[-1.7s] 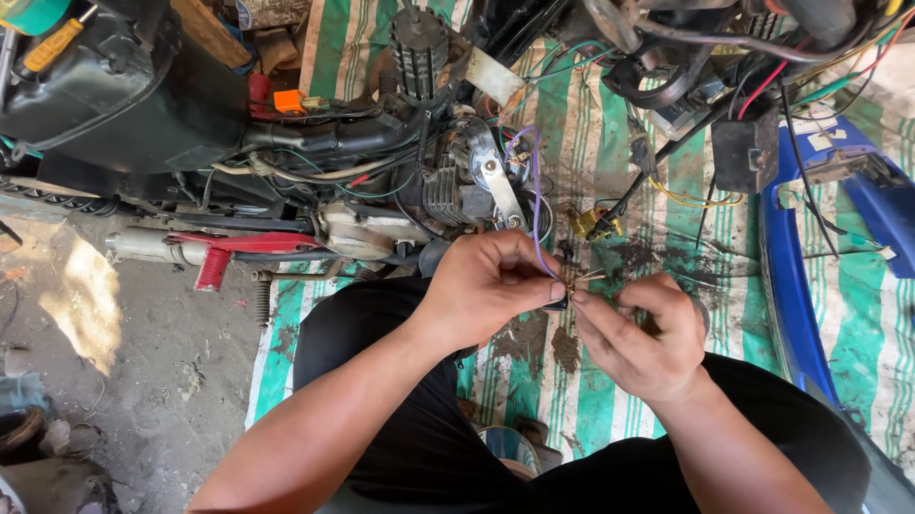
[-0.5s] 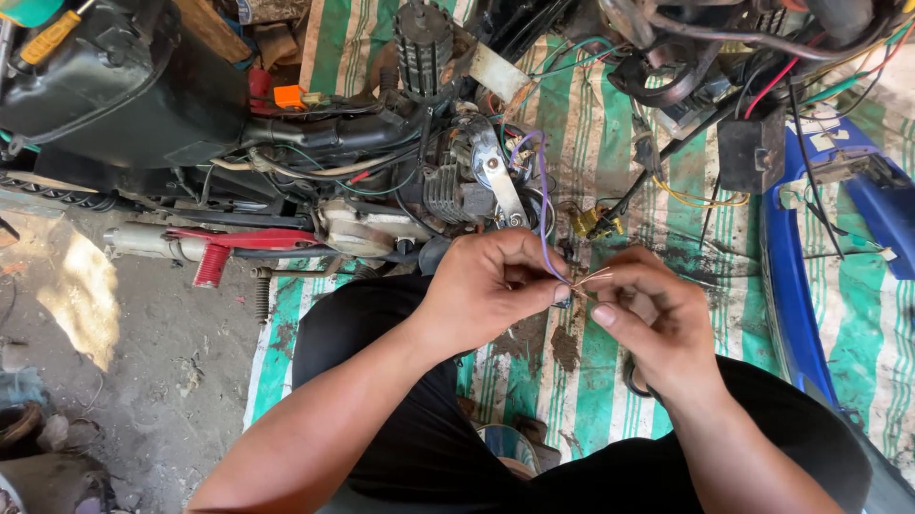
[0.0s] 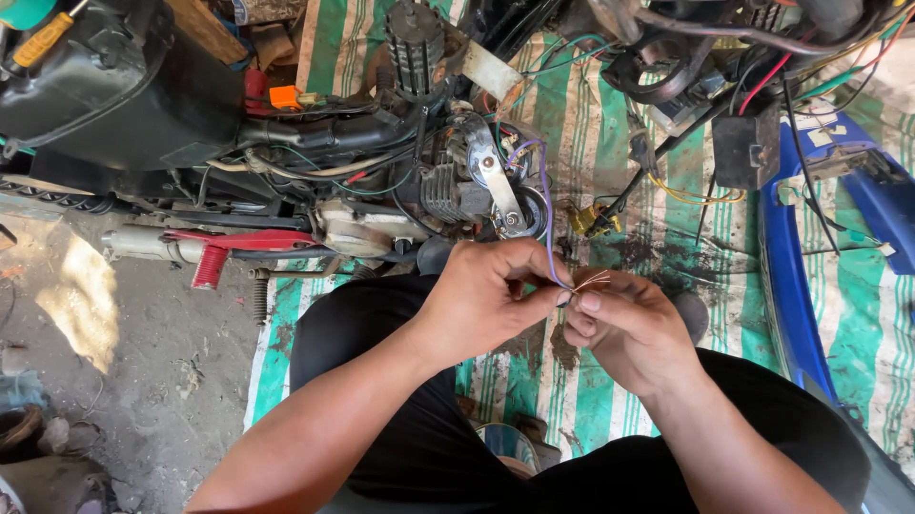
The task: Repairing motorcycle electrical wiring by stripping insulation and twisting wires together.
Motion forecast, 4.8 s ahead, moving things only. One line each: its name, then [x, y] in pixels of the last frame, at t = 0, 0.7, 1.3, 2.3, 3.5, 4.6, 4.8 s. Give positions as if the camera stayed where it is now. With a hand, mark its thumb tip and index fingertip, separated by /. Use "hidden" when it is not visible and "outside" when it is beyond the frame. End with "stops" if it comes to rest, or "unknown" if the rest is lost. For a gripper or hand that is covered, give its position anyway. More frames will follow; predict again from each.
purple wire with stripped copper ends: [550, 226] [556, 231] [568, 240] [586, 261] [499, 332] stops
small black and blue switch: [562, 303] [556, 321] [550, 339] hidden hidden [473, 330] [474, 327]
left hand: [553, 288]/[561, 280] [557, 306]/[561, 287] [555, 325]/[559, 307] [551, 329]/[551, 300] [473, 331]/[485, 308] [483, 349]/[479, 324] [485, 344]/[482, 321]
right hand: [584, 306]/[580, 305] [616, 315]/[602, 279] [590, 325]/[587, 338] [564, 334]/[557, 333] [508, 317]/[508, 324] [488, 326]/[484, 343] [481, 336]/[481, 334]

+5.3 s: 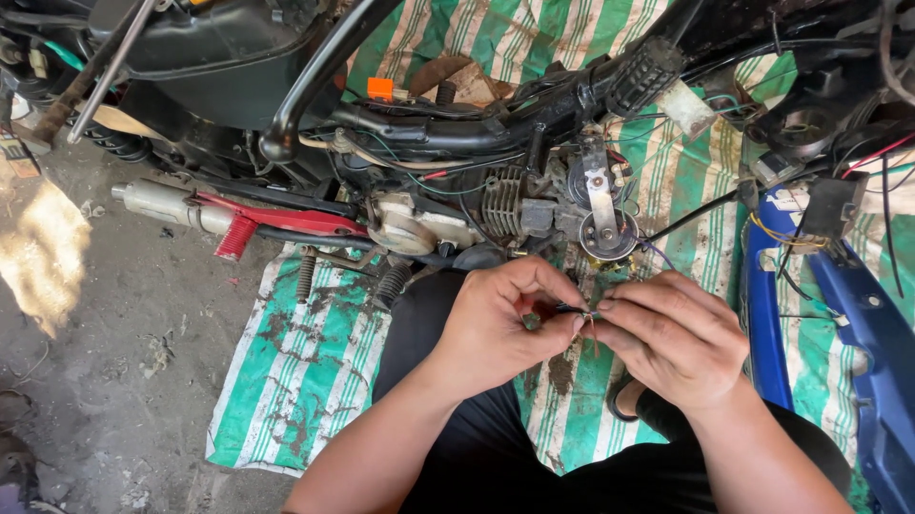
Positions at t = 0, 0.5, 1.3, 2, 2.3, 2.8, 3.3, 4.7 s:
purple wire with stripped copper ends: [596, 314] [607, 310] [615, 298] [648, 312] [627, 311] [615, 313] [637, 335] [621, 321]
small black and blue switch: [548, 313] [571, 308] [586, 293] [589, 307] [589, 304] [578, 305] hidden hidden
left hand: [573, 325]/[578, 302] [586, 321]/[586, 303] [594, 310]/[595, 290] [599, 324]/[601, 297] [593, 322]/[598, 295] [593, 325]/[594, 307] [605, 324]/[600, 323] [605, 330]/[602, 316]
right hand: [591, 311]/[601, 306] [602, 318]/[616, 304] [649, 325]/[627, 310] [627, 328]/[632, 313] [617, 323]/[629, 300] [617, 308]/[631, 302] [636, 318]/[614, 333] [645, 340]/[626, 328]

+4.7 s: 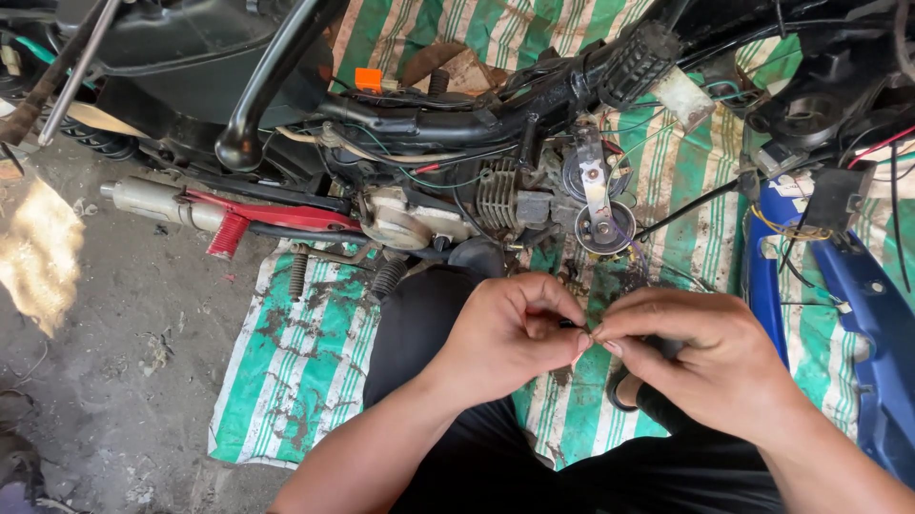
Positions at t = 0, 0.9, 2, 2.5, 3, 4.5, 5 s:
purple wire with stripped copper ends: [596, 337] [669, 344] [619, 350] [641, 358] [649, 381] [648, 351] [629, 345]
small black and blue switch: hidden hidden [581, 342] hidden hidden [607, 345] [611, 348]
left hand: [581, 347]/[577, 333] [595, 375]/[602, 359] [589, 361]/[594, 343] [597, 366]/[599, 359] [607, 369]/[607, 373] [598, 358]/[618, 337] [612, 363]/[630, 340]
right hand: [622, 354]/[602, 343] [626, 381]/[630, 380] [625, 360]/[620, 347] [639, 372]/[618, 370] [630, 361]/[620, 383] [649, 363]/[635, 362] [645, 342]/[623, 334]

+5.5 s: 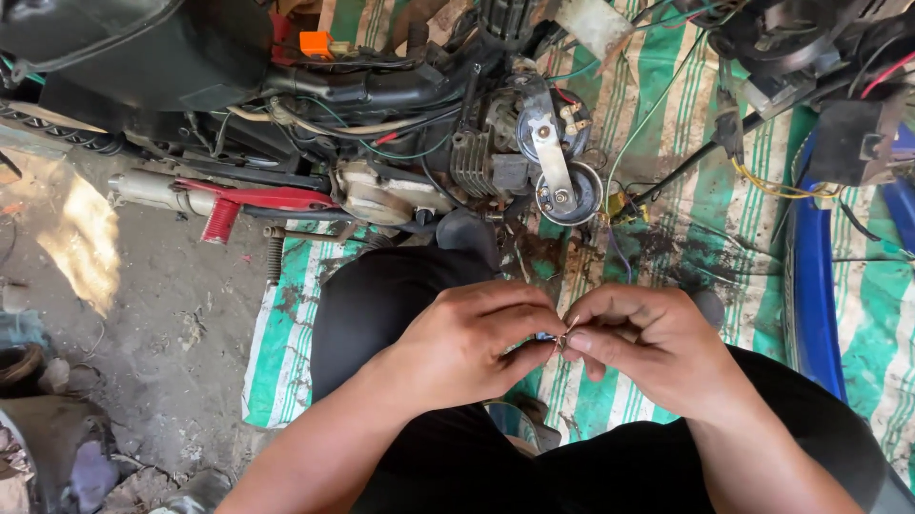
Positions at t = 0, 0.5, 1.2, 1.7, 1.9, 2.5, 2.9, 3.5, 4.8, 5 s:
small black and blue switch: [545, 337] [538, 333] [542, 332] [545, 332] [541, 329] [533, 321] [541, 328] [547, 336] [539, 319] [541, 318]
left hand: [548, 348]/[558, 332] [546, 350]/[555, 331] [542, 353]/[534, 342] [538, 343]/[542, 331] [538, 343]/[541, 333] [537, 339]/[541, 313] [543, 334]/[567, 314] [553, 335]/[573, 320] [541, 328]/[561, 298] [538, 326]/[562, 305]
right hand: [579, 338]/[571, 336] [575, 348]/[573, 336] [563, 348]/[561, 336] [562, 346]/[563, 335] [562, 344]/[562, 336] [570, 334]/[564, 332] [571, 329]/[566, 333] [573, 326]/[566, 325] [568, 312]/[564, 312] [569, 317]/[563, 320]

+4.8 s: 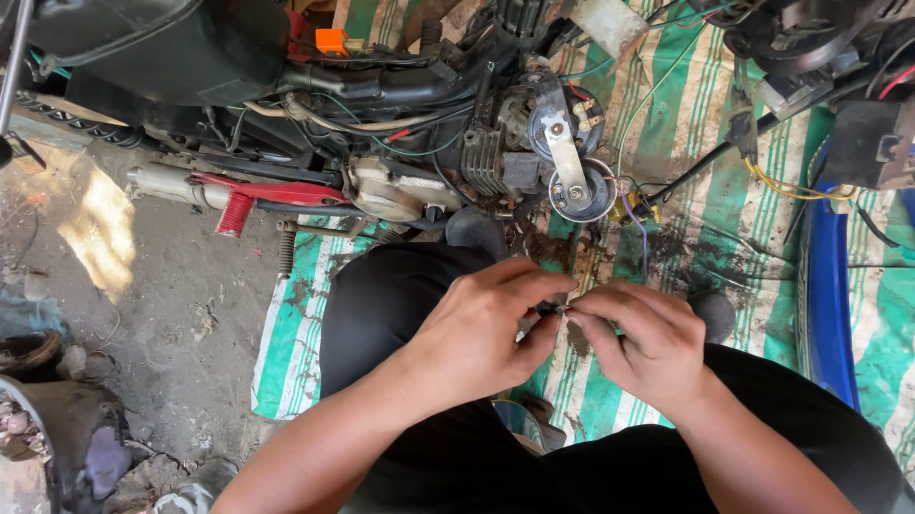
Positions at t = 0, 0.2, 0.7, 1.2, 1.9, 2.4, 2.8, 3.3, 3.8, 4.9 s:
purple wire with stripped copper ends: [645, 257] [631, 254] [620, 254] [637, 263] [622, 257] [621, 260] [623, 263] [629, 265] stops
left hand: [550, 318]/[572, 288] [547, 315]/[572, 295] [549, 319]/[573, 305] [540, 329]/[552, 316] [553, 328]/[581, 309] [570, 305]/[569, 299] [556, 313]/[561, 307] [559, 312]/[562, 312] [568, 321]/[563, 319] [568, 316]/[555, 307]
right hand: [581, 302]/[576, 303] [582, 308]/[575, 310] [580, 315]/[571, 324] [572, 319]/[573, 316] [581, 316]/[576, 312] [584, 310]/[571, 319] [580, 315]/[566, 318] [583, 321]/[577, 315] [578, 316]/[569, 317] [580, 308]/[566, 311]

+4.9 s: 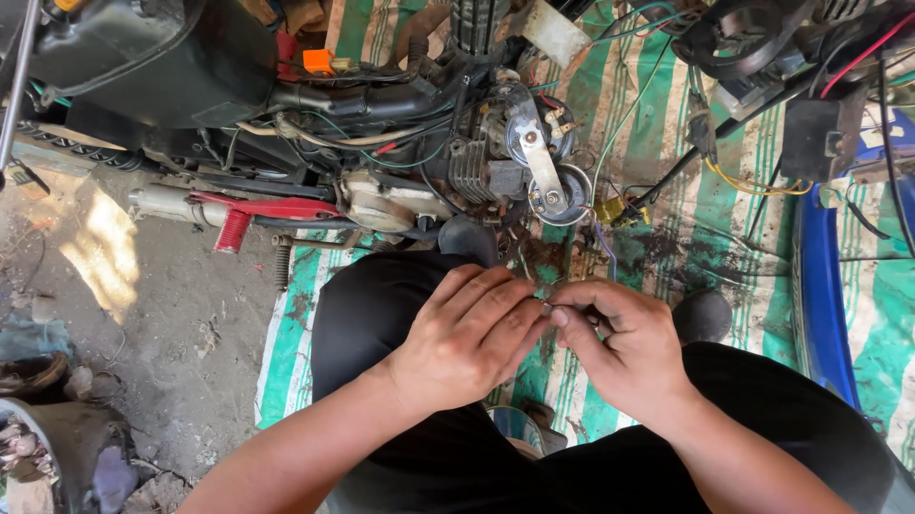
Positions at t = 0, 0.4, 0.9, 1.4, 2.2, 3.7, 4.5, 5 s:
small black and blue switch: hidden hidden hidden hidden [525, 306] [534, 329] [541, 333] [547, 340]
left hand: [550, 315]/[538, 306] [540, 300]/[535, 295] [539, 310]/[531, 314] [543, 312]/[530, 316] [530, 324]/[534, 315] [546, 337]/[556, 323] [551, 348]/[561, 331] [557, 356]/[561, 341]
right hand: [566, 307]/[553, 311] [562, 307]/[551, 308] [556, 314]/[544, 318] [555, 318]/[548, 321] [560, 318]/[560, 310] [578, 345]/[594, 314] [579, 343]/[583, 311] [586, 348]/[590, 340]

